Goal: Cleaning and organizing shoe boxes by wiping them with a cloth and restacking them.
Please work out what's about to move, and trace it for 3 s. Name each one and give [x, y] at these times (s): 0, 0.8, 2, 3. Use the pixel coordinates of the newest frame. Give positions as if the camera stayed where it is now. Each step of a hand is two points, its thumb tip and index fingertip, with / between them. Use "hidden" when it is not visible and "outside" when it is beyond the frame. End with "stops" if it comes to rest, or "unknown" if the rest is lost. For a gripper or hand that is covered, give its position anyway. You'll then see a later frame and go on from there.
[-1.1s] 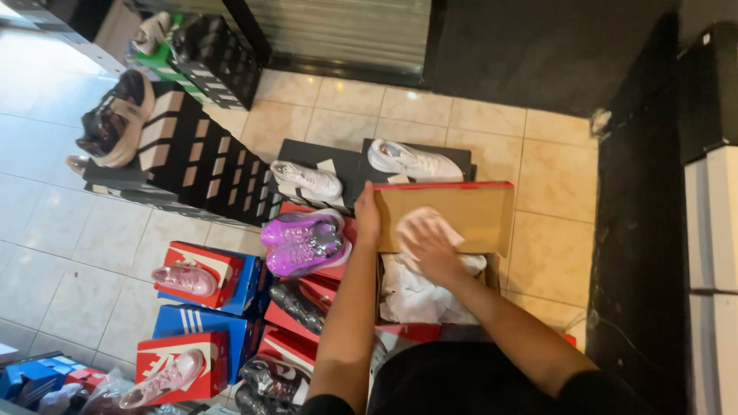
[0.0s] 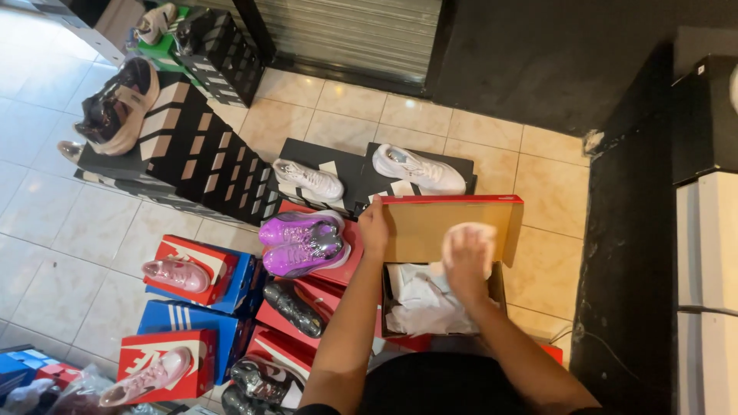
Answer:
red Puma shoe box: [445, 263] [454, 306] [442, 273] [436, 295]
pale peach cloth: [469, 243] [551, 386] [524, 296] [500, 344]
white tissue paper: [427, 302] [433, 351] [434, 305] hidden
left hand: [379, 197]/[386, 203] [379, 282]/[394, 285] [418, 314]/[425, 309] [391, 299]/[383, 288]
right hand: [441, 251]/[453, 221] [529, 328]/[519, 336] [518, 272]/[531, 249] [493, 314]/[495, 307]

